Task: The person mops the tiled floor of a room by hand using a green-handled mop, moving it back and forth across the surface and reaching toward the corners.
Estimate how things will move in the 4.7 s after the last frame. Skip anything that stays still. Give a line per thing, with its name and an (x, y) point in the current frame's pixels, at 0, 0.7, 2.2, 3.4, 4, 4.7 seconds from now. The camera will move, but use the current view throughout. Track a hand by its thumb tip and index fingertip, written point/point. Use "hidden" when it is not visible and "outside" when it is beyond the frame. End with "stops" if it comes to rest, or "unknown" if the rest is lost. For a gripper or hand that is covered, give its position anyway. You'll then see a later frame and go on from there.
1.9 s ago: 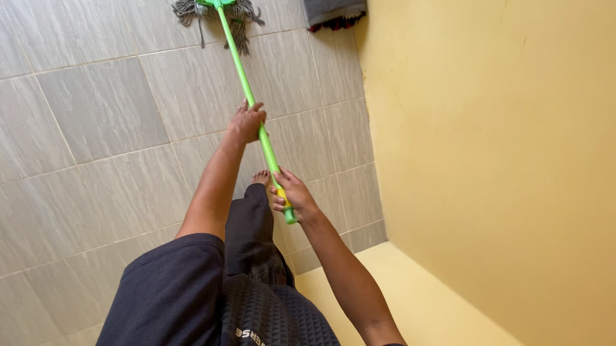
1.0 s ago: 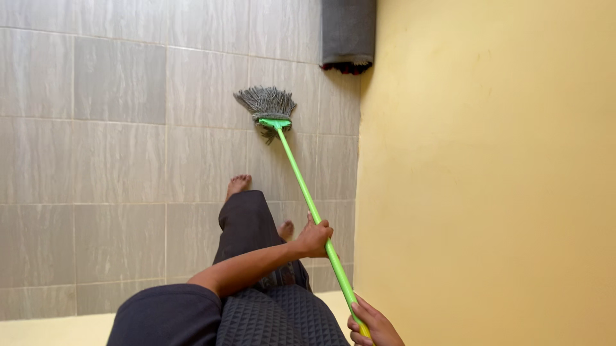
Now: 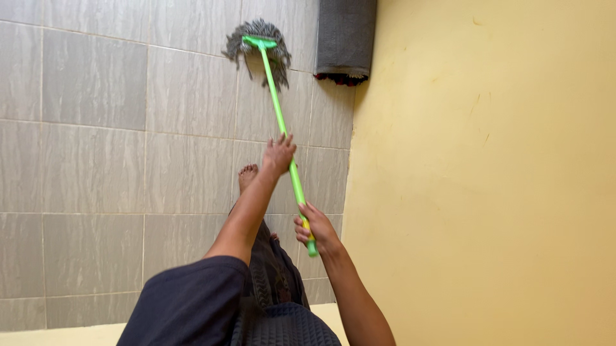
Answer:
green-handled string mop: (283, 130) (316, 198) (310, 141) (301, 75) outside (326, 124)
left hand: (296, 167)/(294, 145) (340, 250)/(326, 228) (334, 176)/(323, 159) (313, 114)/(310, 108) (313, 23)/(313, 5) (358, 166)/(348, 164)
right hand: (301, 204)/(299, 206) (358, 302)/(347, 289) (353, 220)/(344, 213) (324, 139)/(318, 139) (319, 26)/(310, 32) unknown

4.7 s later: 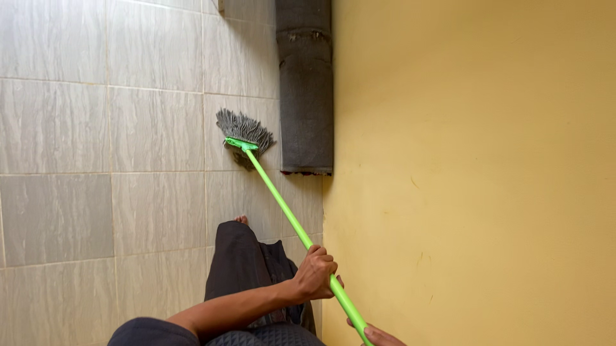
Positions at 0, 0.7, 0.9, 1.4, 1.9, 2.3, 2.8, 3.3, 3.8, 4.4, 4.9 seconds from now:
green-handled string mop: (301, 234) (252, 111) (246, 97) (291, 229) (281, 245) (246, 186) (214, 149) (297, 235) (262, 185) (227, 105) (252, 195)
left hand: (336, 277)/(326, 276) (272, 154)/(272, 148) (263, 141)/(261, 135) (322, 259)/(318, 258) (315, 271)/(310, 273) (280, 208)/(275, 210) (250, 174)/(245, 174) (331, 271)/(323, 270) (284, 209)/(279, 210) (259, 142)/(247, 131) (284, 238)/(272, 224)

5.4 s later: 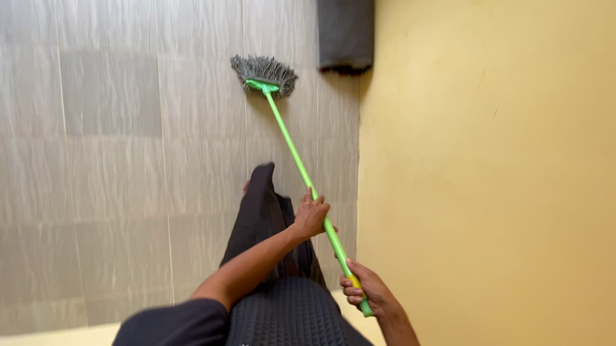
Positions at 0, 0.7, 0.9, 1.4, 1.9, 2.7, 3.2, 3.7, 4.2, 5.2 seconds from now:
green-handled string mop: (308, 183) (308, 262) (308, 256) (262, 162) (320, 249) (296, 199) (282, 159) (322, 234) (274, 137) (364, 289)
left hand: (336, 231)/(323, 212) (335, 307)/(326, 289) (340, 287)/(324, 278) (280, 198)/(280, 193) (347, 287)/(334, 277) (312, 231)/(309, 228) (304, 210)/(296, 201) (349, 273)/(337, 264) (285, 180)/(287, 177) (389, 342)/(377, 328)
right hand: (350, 260)/(344, 263) (373, 343)/outside (368, 330)/(362, 340) (297, 240)/(288, 238) (368, 337)/(359, 338) (330, 279)/(323, 277) (319, 241)/(312, 244) (373, 309)/(362, 308) (302, 210)/(295, 213) outside

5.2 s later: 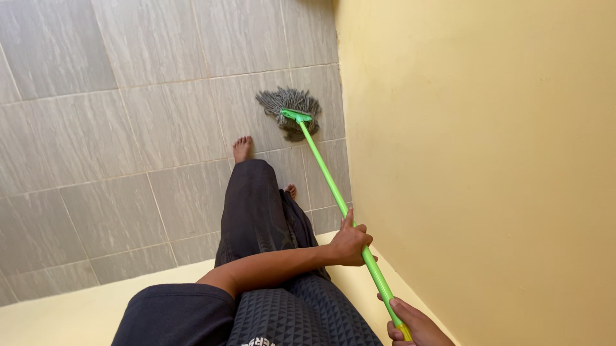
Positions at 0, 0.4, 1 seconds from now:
green-handled string mop: (345, 210) (320, 165) (298, 88)
left hand: (371, 258)/(361, 248) (336, 203)/(333, 201) (315, 140)/(306, 129)
right hand: (389, 295)/(374, 295) (348, 244)/(341, 243) (313, 164)/(307, 165)

